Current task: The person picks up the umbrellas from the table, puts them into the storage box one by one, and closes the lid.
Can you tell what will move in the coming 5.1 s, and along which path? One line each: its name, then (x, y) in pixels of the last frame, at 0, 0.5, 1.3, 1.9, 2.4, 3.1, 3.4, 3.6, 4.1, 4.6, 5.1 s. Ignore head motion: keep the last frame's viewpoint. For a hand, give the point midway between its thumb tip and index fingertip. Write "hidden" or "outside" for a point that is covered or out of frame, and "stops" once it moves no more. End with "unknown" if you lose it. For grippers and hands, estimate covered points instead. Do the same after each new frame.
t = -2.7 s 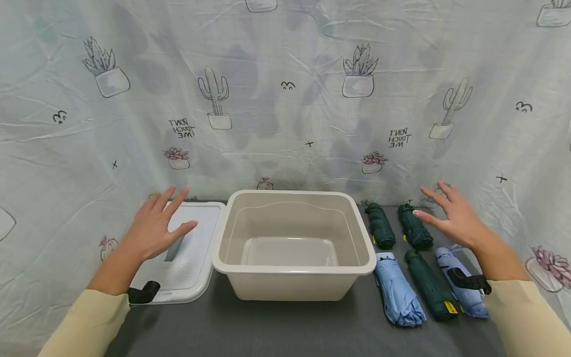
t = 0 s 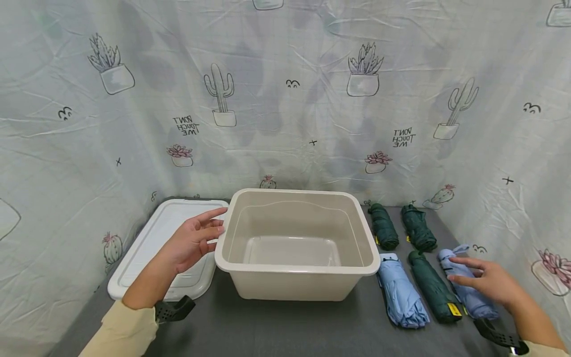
lavender-blue folded umbrella: (467, 284) (467, 284) (467, 284) (469, 283) (469, 280) (456, 262) (442, 253) (435, 249) (421, 236) (395, 222) (360, 216)
right hand: (451, 270) (449, 276) (450, 278) (453, 278) (454, 272) (442, 257) (428, 249) (421, 244) (407, 227) (381, 210) (347, 203)

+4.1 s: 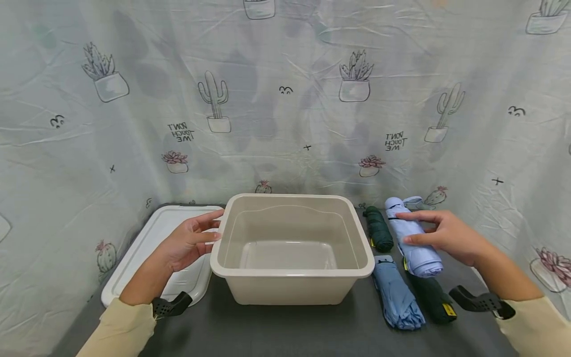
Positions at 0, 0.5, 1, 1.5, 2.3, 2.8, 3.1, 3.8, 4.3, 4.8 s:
lavender-blue folded umbrella: (413, 237) (388, 224) (354, 218) (317, 219) (289, 223) (277, 231) (270, 239) (261, 248) (259, 251) (254, 253)
right hand: (400, 229) (374, 212) (341, 206) (304, 208) (276, 214) (263, 227) (256, 235) (247, 249) (245, 255) (249, 248)

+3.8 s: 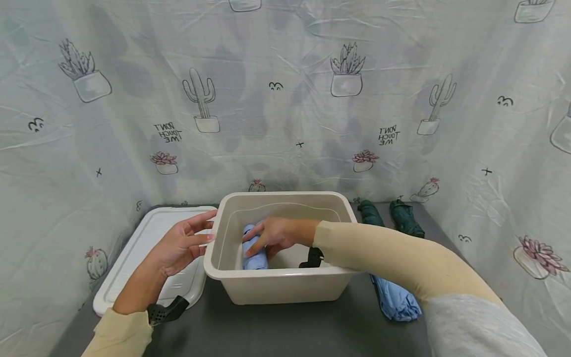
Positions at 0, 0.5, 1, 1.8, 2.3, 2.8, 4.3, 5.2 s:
right hand: (240, 251) (239, 257) (243, 250) (272, 216) (300, 199) (325, 195) (393, 231) (415, 247)

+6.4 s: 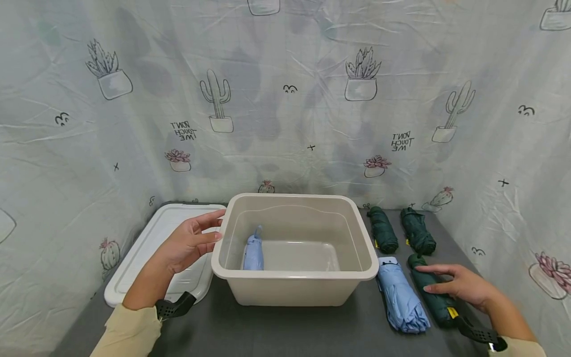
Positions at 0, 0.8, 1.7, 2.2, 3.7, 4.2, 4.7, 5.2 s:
dark green folded umbrella with yellow tag: (434, 291) (434, 291) (433, 291) (432, 291) (437, 282) (431, 264) (416, 244) (396, 229)
right hand: (422, 280) (422, 282) (421, 282) (418, 282) (422, 272) (416, 252) (402, 232) (382, 220)

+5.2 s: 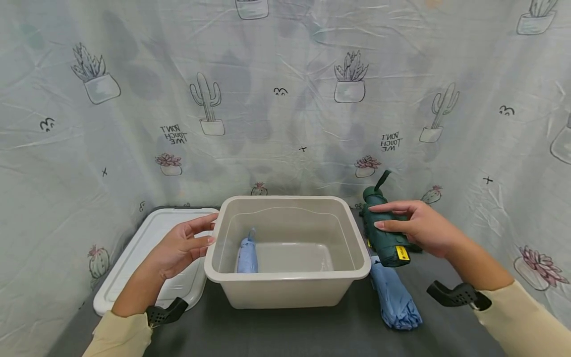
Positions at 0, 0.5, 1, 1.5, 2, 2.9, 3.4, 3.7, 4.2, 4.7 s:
dark green folded umbrella with yellow tag: (385, 227) (353, 223) (321, 222) (297, 232) (285, 240) (268, 254) (267, 259) stops
right hand: (372, 219) (342, 215) (310, 214) (283, 225) (270, 234) (260, 255) (261, 254) unknown

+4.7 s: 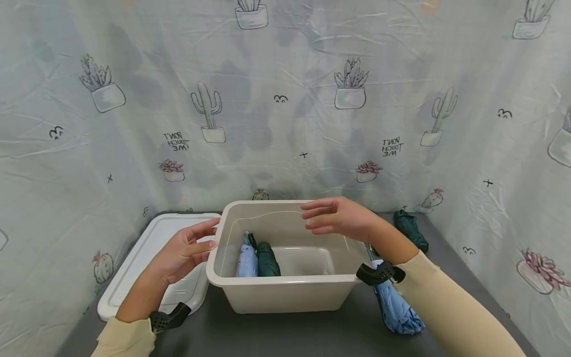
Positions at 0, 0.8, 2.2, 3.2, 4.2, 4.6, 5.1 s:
right hand: (303, 217) (352, 217) (393, 263) (385, 284) (379, 290) stops

